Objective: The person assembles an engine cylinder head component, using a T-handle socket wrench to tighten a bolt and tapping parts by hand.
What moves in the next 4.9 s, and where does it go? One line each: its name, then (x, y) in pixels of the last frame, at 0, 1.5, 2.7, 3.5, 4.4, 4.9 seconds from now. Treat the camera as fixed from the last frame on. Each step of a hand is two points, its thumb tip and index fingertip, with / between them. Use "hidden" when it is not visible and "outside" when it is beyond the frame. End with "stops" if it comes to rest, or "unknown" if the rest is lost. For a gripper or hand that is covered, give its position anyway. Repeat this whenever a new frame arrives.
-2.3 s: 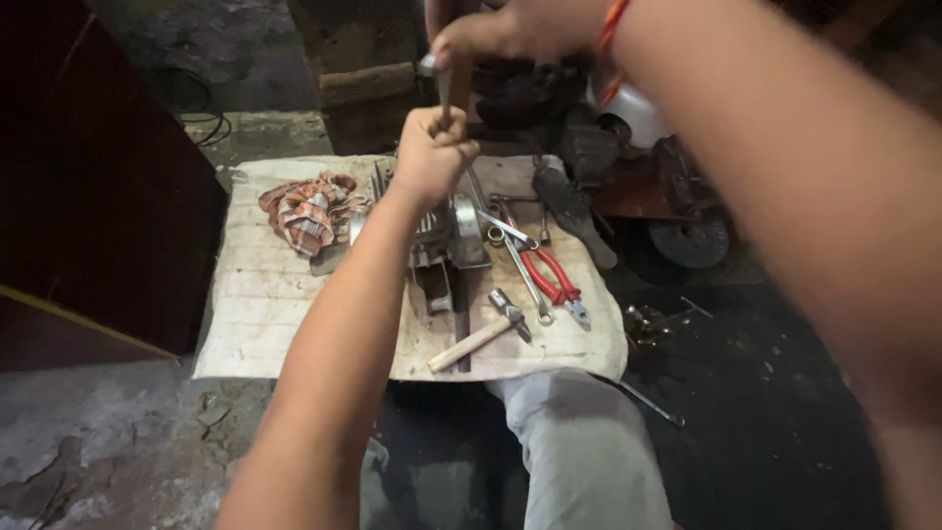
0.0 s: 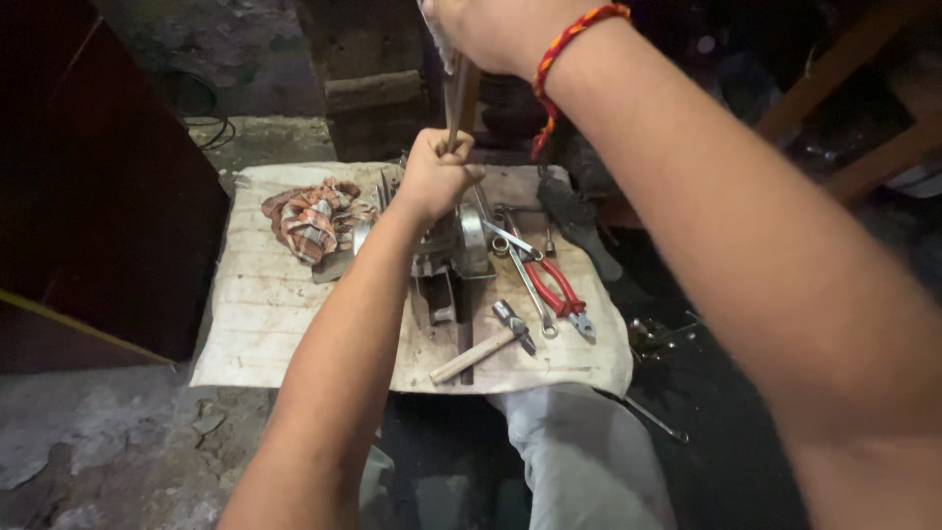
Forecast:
T-handle socket wrench: (450, 106) (451, 86) (451, 130) (530, 97) (484, 127) (459, 143)
left hand: (484, 173)/(450, 167) (474, 121)/(464, 158) (484, 76)/(471, 86) (572, 113)/(517, 46) (479, 67)/outside (472, 105)/outside
right hand: (428, 5)/(457, 18) (466, 287)/(467, 199) stops

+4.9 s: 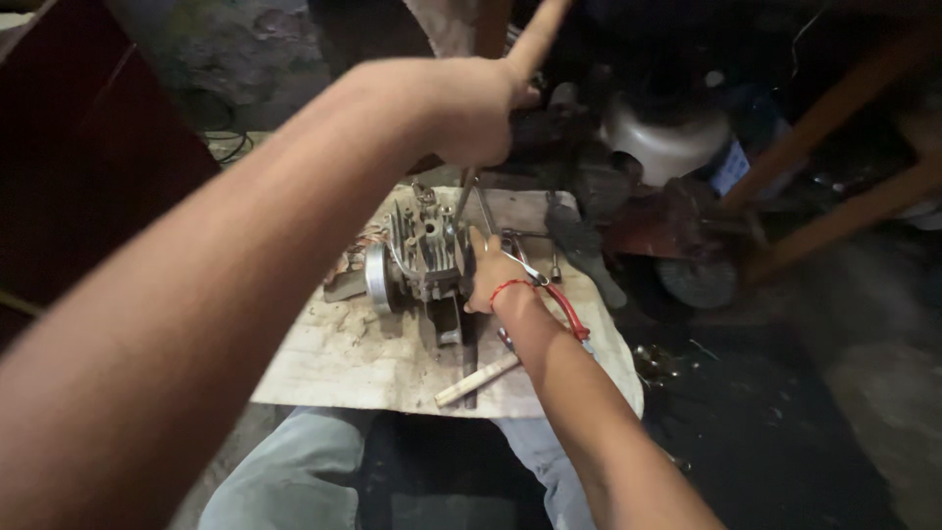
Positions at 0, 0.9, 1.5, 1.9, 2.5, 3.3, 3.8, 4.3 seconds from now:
T-handle socket wrench: (469, 180) (530, 153) (458, 169) (461, 175) (466, 186) (471, 182) (458, 162) (445, 142)
left hand: (483, 145)/outside (579, 170)/(516, 158) (474, 147)/(467, 123) (531, 95)/(541, 78) (593, 94)/(514, 110) (520, 121)/(538, 121) unknown

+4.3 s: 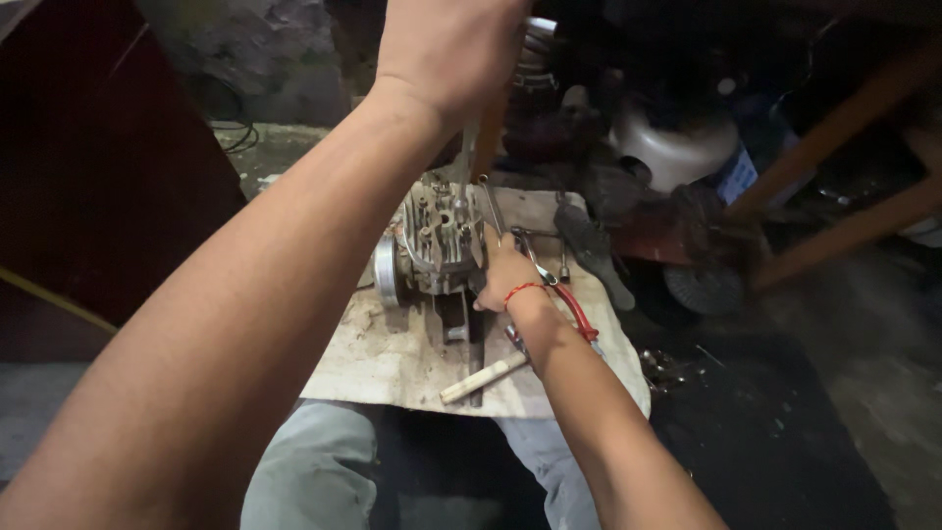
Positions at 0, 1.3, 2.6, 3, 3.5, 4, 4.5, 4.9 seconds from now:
T-handle socket wrench: (471, 135) (498, 153) (469, 140) (484, 134) (478, 133) (488, 134) (486, 129) (501, 131)
left hand: (509, 14)/(515, 5) (562, 69)/outside (545, 68)/(523, 56) (570, 68)/(548, 44) (504, 122)/(505, 133) (496, 152)/(495, 156) (497, 152)/(487, 159) (502, 163)/(493, 169)
right hand: (478, 310)/(490, 222) (478, 309)/(491, 221) (476, 308)/(490, 222) (479, 309)/(490, 223) (479, 310)/(488, 226) (496, 285)/(493, 234) (520, 122)/(495, 88) (513, 70)/(492, 43)

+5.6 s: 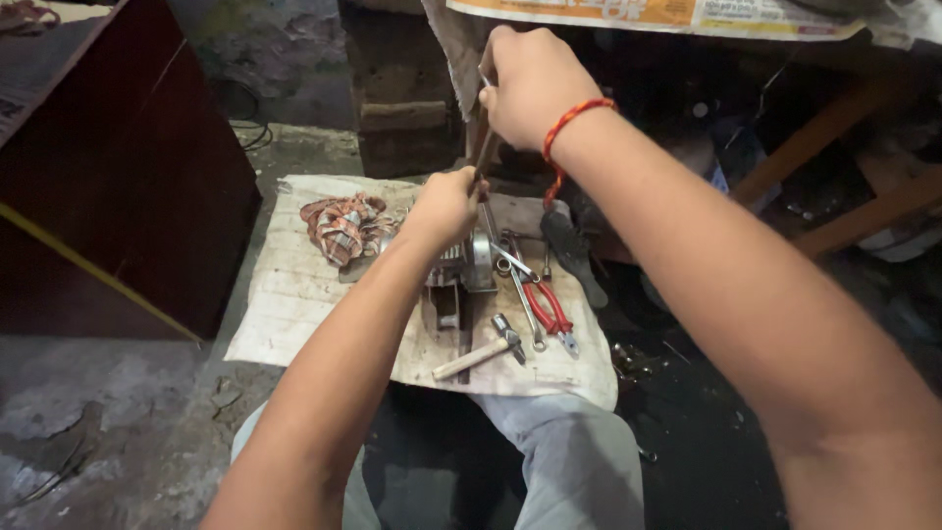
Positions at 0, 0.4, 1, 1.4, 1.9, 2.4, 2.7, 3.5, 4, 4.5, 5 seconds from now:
T-handle socket wrench: (484, 150) (479, 150) (483, 154) (457, 155) (471, 149) (476, 147) (471, 159) (470, 131) (459, 137) (479, 132) (468, 145)
left hand: (479, 185)/(479, 189) (475, 191)/(475, 195) (476, 186)/(480, 184) (463, 189)/(467, 186) (483, 187)/(478, 199) (494, 167)/(482, 195) (482, 189)/(476, 202) (479, 170)/(486, 183) (476, 185)/(483, 197) (466, 139)/(485, 151) (489, 177)/(471, 200)
right hand: (479, 97)/(488, 72) (502, 135)/(481, 117) (467, 70)/(496, 74) (420, 69)/(444, 80) (451, 66)/(427, 56) (474, 59)/(455, 53) (478, 79)/(460, 81) (472, 98)/(479, 91) (448, 116)/(434, 107) (453, 89)/(450, 134) (520, 124)/(500, 77)

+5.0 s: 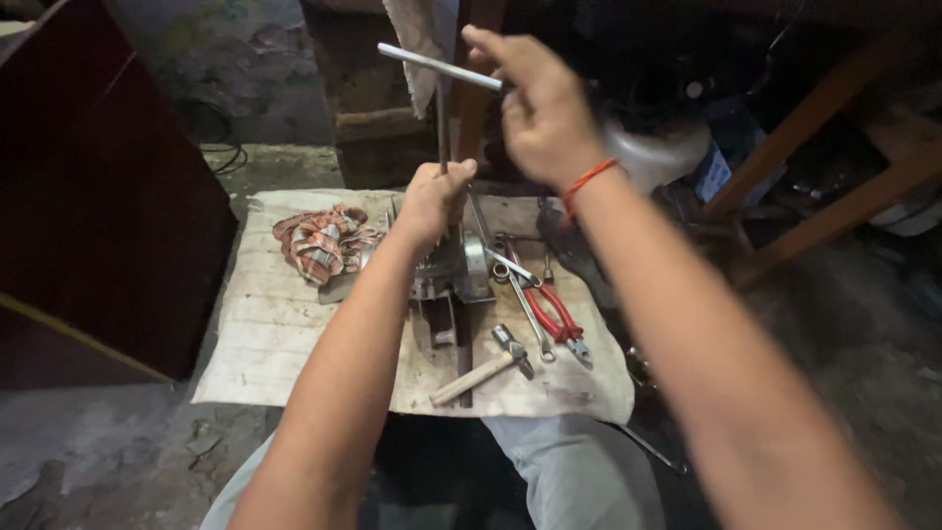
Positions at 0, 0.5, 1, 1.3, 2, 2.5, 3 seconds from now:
T-handle socket wrench: (443, 130) (446, 129) (449, 128) (445, 130) (449, 139) (460, 154) (459, 153)
left hand: (470, 163)/(452, 191) (472, 162)/(452, 192) (472, 161)/(454, 194) (472, 163)/(453, 193) (474, 166)/(455, 194) (479, 184)/(467, 207) (476, 184)/(470, 206)
right hand: (498, 94)/(471, 40) (400, 69)/(439, 54) (436, 46)/(429, 37) (476, 103)/(431, 81) (421, 99)/(449, 69) (413, 74)/(458, 81) (424, 44)/(462, 75)

